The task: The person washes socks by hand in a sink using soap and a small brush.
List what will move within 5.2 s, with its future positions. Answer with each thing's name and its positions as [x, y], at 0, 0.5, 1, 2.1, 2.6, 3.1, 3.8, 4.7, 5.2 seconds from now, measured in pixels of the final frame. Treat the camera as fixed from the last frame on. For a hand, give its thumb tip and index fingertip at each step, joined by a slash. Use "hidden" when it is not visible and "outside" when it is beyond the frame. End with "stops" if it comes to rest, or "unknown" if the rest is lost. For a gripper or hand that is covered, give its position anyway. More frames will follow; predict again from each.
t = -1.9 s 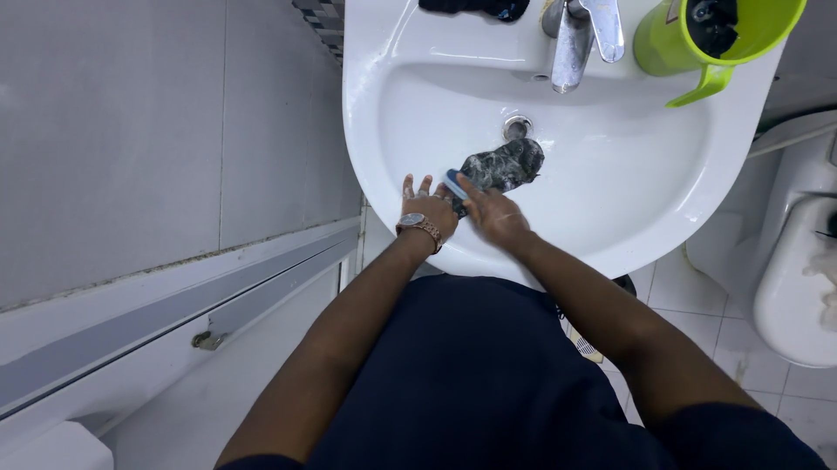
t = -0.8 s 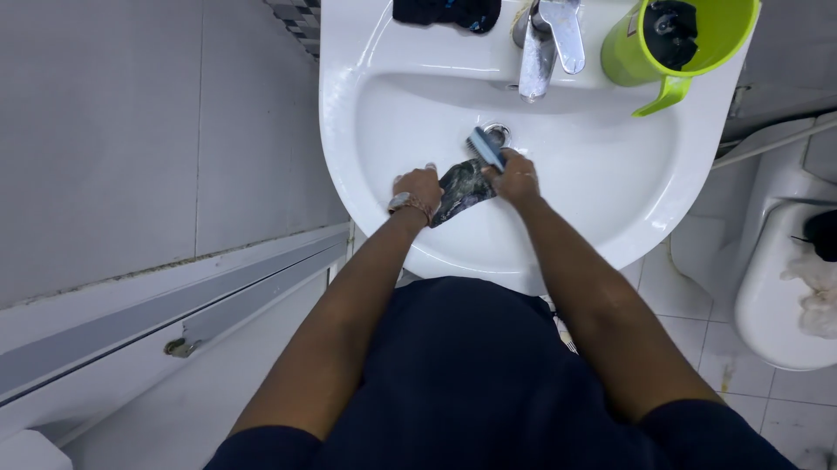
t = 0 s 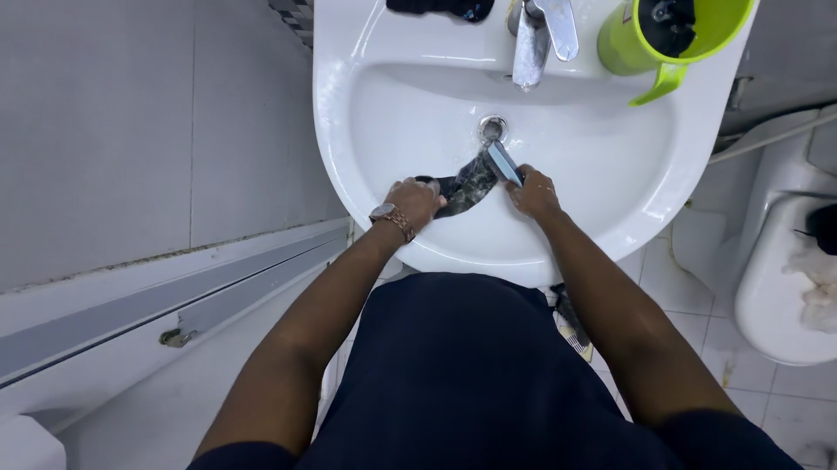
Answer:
dark gray and olive sock: [467, 185] [462, 182] [459, 183] [464, 169] [453, 174] [464, 162] [459, 171] [459, 171] [464, 167]
small blue scrub brush: [506, 164] [492, 181] [485, 179] [458, 198] [483, 183] [435, 180] [462, 170] [479, 166] [461, 182]
left hand: [446, 206]/[429, 202] [416, 190]/[410, 186] [415, 189]/[413, 183] [416, 197]/[414, 178] [413, 196]/[411, 177] [423, 199]/[414, 177] stops
right hand: [506, 186]/[515, 176] [491, 191]/[492, 164] [486, 185]/[489, 161] [456, 209]/[451, 183] [495, 196]/[489, 169] [435, 188]/[444, 160] [464, 184]/[465, 156] [481, 177]/[482, 151] [470, 195]/[466, 173]

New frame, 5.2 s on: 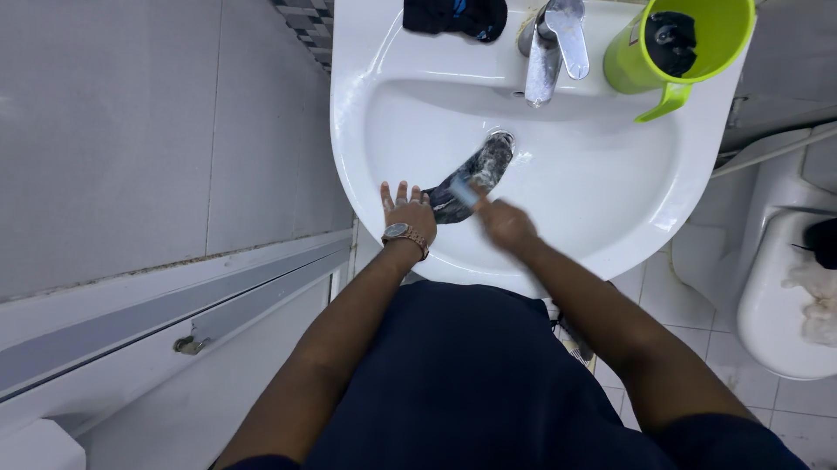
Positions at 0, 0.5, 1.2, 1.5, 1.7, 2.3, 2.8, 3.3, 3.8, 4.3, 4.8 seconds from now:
dark gray and olive sock: [471, 180] [476, 181] [467, 195] [463, 198] [472, 200] [462, 197] [465, 198] [468, 198] [477, 206] [466, 206] [477, 197]
small blue scrub brush: [468, 196] [523, 191] [504, 199] [494, 209] [522, 187] [490, 202] [491, 208] [512, 190] [498, 167] [505, 157] [529, 183]
left hand: [425, 209]/[425, 193] [443, 194]/[432, 171] [485, 243]/[486, 212] [484, 246]/[486, 222] [481, 249]/[483, 225] [481, 249]/[483, 224] [481, 246]/[483, 223] [481, 247]/[482, 224] [453, 199]/[455, 195] [429, 194]/[436, 185] [447, 228]/[443, 229]
right hand: [477, 208]/[472, 187] [529, 198]/[534, 180] [512, 210]/[511, 189] [498, 224]/[493, 200] [522, 192]/[525, 170] [504, 206]/[501, 185] [504, 223]/[499, 201] [521, 200]/[523, 191] [513, 184]/[509, 163] [517, 175]/[515, 161] [546, 193]/[541, 177]

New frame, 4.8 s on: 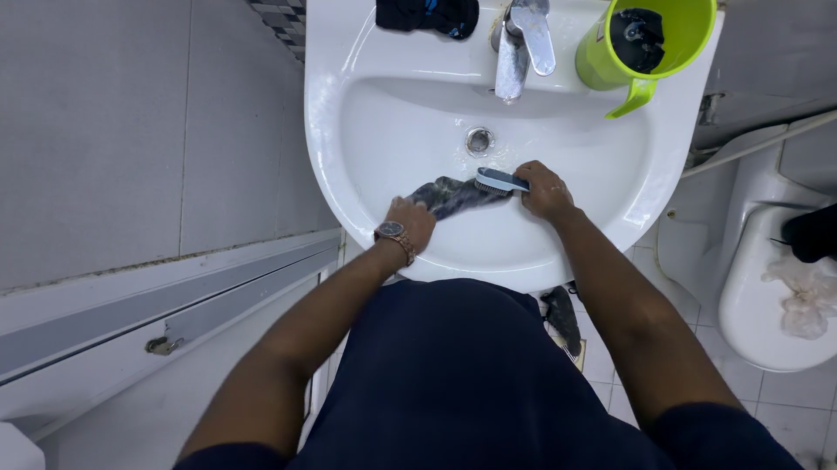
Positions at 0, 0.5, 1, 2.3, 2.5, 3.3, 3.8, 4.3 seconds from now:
small blue scrub brush: [504, 181] [460, 204] [474, 201] [487, 188] [540, 162] [507, 174] [512, 168] [500, 179]
left hand: [425, 226]/[422, 228] [462, 237]/[455, 206] stops
right hand: [520, 191]/[515, 175] [471, 221]/[466, 190] [496, 214]/[480, 194] [494, 197]/[485, 171] [531, 178]/[535, 150] [511, 181]/[506, 154] [512, 184]/[510, 164] [502, 190]/[496, 166]

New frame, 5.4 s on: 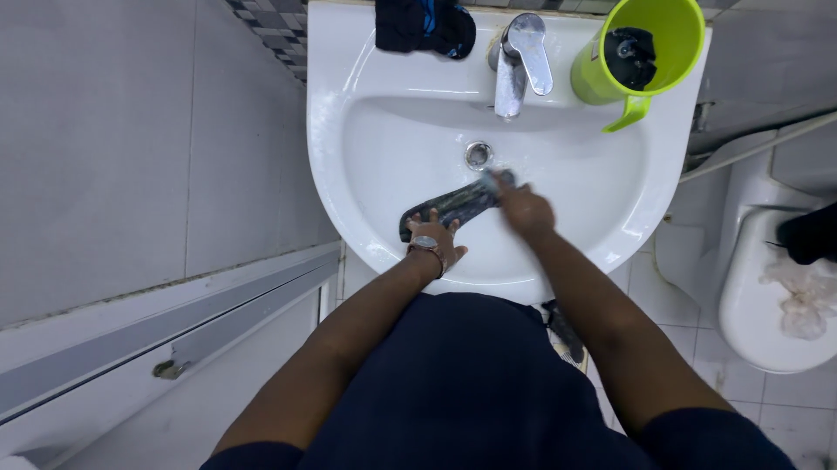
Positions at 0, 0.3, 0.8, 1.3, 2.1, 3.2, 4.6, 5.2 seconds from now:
small blue scrub brush: [497, 187] [474, 189] [482, 202] [501, 192] [440, 199] [437, 196] [498, 183] [489, 182]
left hand: [465, 249]/[456, 218] [464, 248]/[455, 217] [462, 250]/[453, 220] [460, 251]/[453, 222] [415, 234]/[399, 206] [416, 237]/[401, 205] [440, 241]/[444, 214] [444, 243]/[446, 217]
right hand: [505, 195]/[488, 167] [480, 199]/[471, 179] [489, 213]/[478, 188] [510, 198]/[502, 171] [446, 205]/[441, 188] [444, 205]/[443, 182] [497, 196]/[501, 178] [492, 193]/[492, 173]

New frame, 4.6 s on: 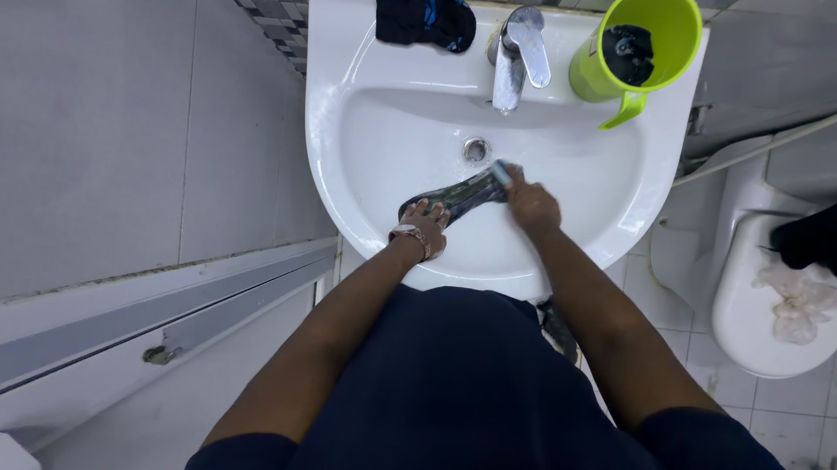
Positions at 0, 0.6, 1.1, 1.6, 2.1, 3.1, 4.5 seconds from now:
dark gray and olive sock: [458, 198] [457, 198] [461, 196] [445, 215] [445, 185] hidden hidden
small blue scrub brush: [505, 179] [495, 179] [548, 158] [516, 178] [509, 156] stops
left hand: [446, 235]/[450, 209] [449, 238]/[452, 212] [447, 229]/[449, 209] [438, 181]/[449, 194] [427, 155]/[440, 172] [505, 194]/[503, 187] [522, 179]/[525, 147]
right hand: [503, 192]/[507, 174] [499, 189]/[499, 169] [549, 174]/[553, 148] [491, 203]/[484, 171] [456, 181]/[449, 180] [506, 173]/[471, 165] [524, 136]/[485, 143]

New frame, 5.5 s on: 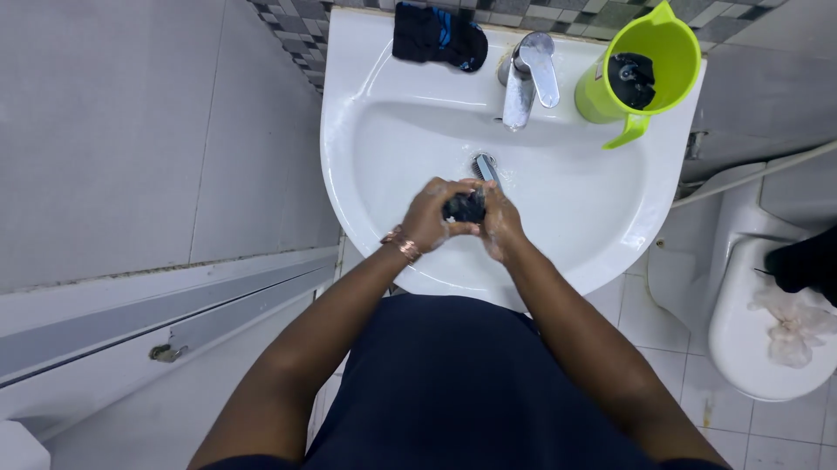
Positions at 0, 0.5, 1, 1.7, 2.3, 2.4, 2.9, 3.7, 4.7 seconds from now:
dark gray and olive sock: [464, 208] [439, 169] [460, 20] [450, 25] stops
black sock with blue markings: [632, 80] [632, 80] [632, 80] [644, 61] [656, 61] [656, 62] [639, 53] outside [477, 186]
left hand: [476, 230]/[466, 187] [381, 136]/[388, 138] outside [490, 146]/[484, 116] [442, 165]/[435, 149] [447, 163]/[440, 147] [456, 175]/[451, 160] [451, 164]/[449, 153] [464, 161]/[477, 172]
right hand: [494, 181]/[465, 183] [489, 122]/[479, 145] outside [657, 65]/[662, 54] [688, 54]/[694, 36] [703, 35]/[714, 13] [663, 47]/[668, 42] outside [489, 150]/[474, 161]

